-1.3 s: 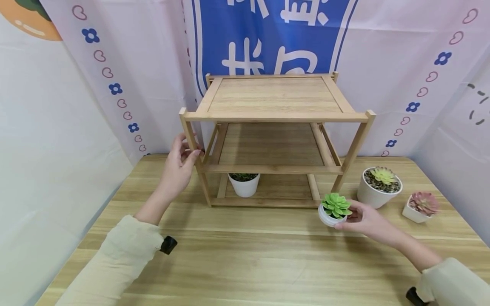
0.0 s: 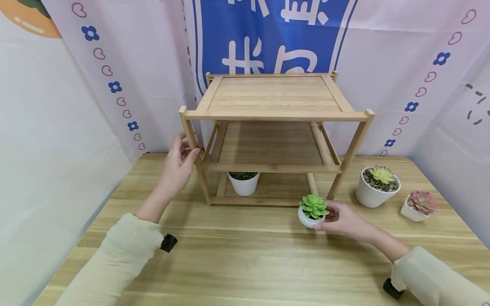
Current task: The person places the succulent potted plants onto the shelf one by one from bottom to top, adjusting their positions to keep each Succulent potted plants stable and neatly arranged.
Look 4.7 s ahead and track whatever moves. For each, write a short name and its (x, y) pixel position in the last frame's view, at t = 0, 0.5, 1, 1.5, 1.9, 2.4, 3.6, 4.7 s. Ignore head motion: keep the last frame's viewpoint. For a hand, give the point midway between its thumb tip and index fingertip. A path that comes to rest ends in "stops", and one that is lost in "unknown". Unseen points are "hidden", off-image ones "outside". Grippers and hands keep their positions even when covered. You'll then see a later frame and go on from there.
green succulent in small round white pot: (312, 212) (312, 205) (311, 200) (309, 197) (306, 196) (299, 195) (289, 187) (282, 184)
right hand: (306, 214) (306, 209) (306, 204) (304, 203) (301, 201) (293, 200) (285, 190) (280, 182)

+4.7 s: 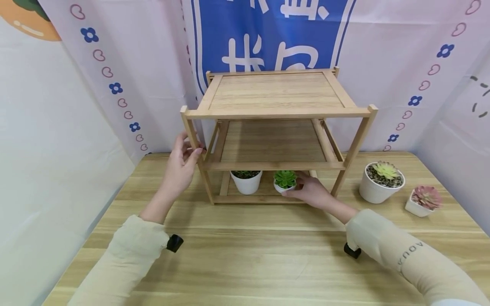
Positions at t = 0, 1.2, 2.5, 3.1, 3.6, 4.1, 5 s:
right hand: (282, 180) (280, 181) (288, 181) (291, 185) (294, 187) (301, 191) (305, 202)

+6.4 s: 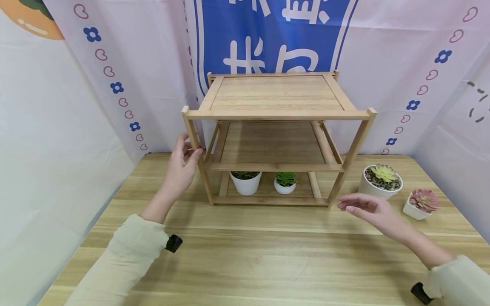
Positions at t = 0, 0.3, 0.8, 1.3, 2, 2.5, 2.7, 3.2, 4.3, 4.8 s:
right hand: (336, 204) (344, 202) (357, 202) (374, 198) (398, 178) (395, 173) (392, 174) (389, 174) (385, 177) (383, 176)

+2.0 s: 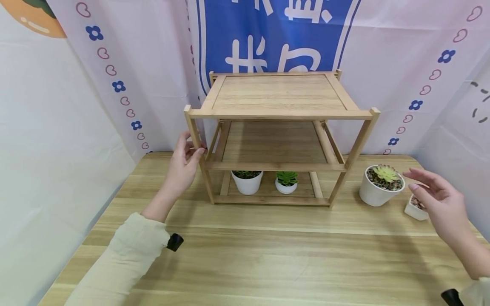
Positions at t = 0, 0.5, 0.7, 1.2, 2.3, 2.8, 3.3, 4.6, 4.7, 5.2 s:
right hand: (400, 178) (398, 173) (395, 175) (391, 174) (387, 177) (385, 176) (378, 178) (373, 178) (371, 177) (371, 175)

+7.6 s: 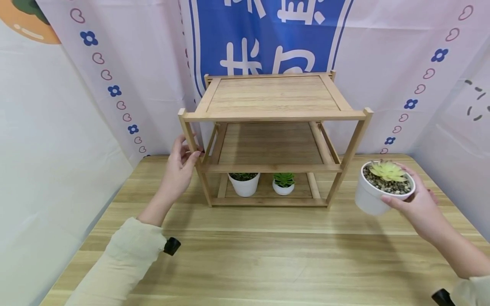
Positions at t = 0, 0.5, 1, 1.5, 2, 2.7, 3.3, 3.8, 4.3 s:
yellow-green succulent in large white pot: (384, 186) (380, 189) (371, 191) (360, 190) (345, 184) (330, 175) (310, 167) (298, 160) (290, 155)
right hand: (381, 179) (376, 182) (367, 183) (355, 182) (341, 176) (325, 167) (308, 157) (296, 150) (288, 145)

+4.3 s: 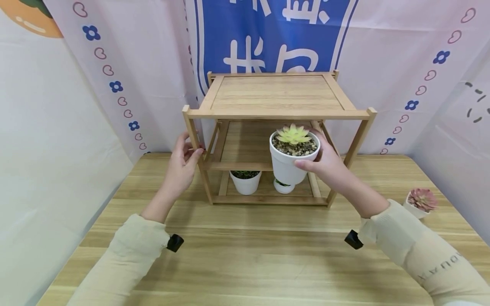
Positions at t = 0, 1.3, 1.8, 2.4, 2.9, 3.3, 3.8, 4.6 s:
yellow-green succulent in large white pot: (293, 154) (276, 148) (270, 145) (262, 140) (253, 139) (247, 138) (244, 137) (240, 138)
right hand: (291, 144) (274, 138) (266, 134) (260, 126) (251, 124) (244, 121) (240, 121) (236, 125)

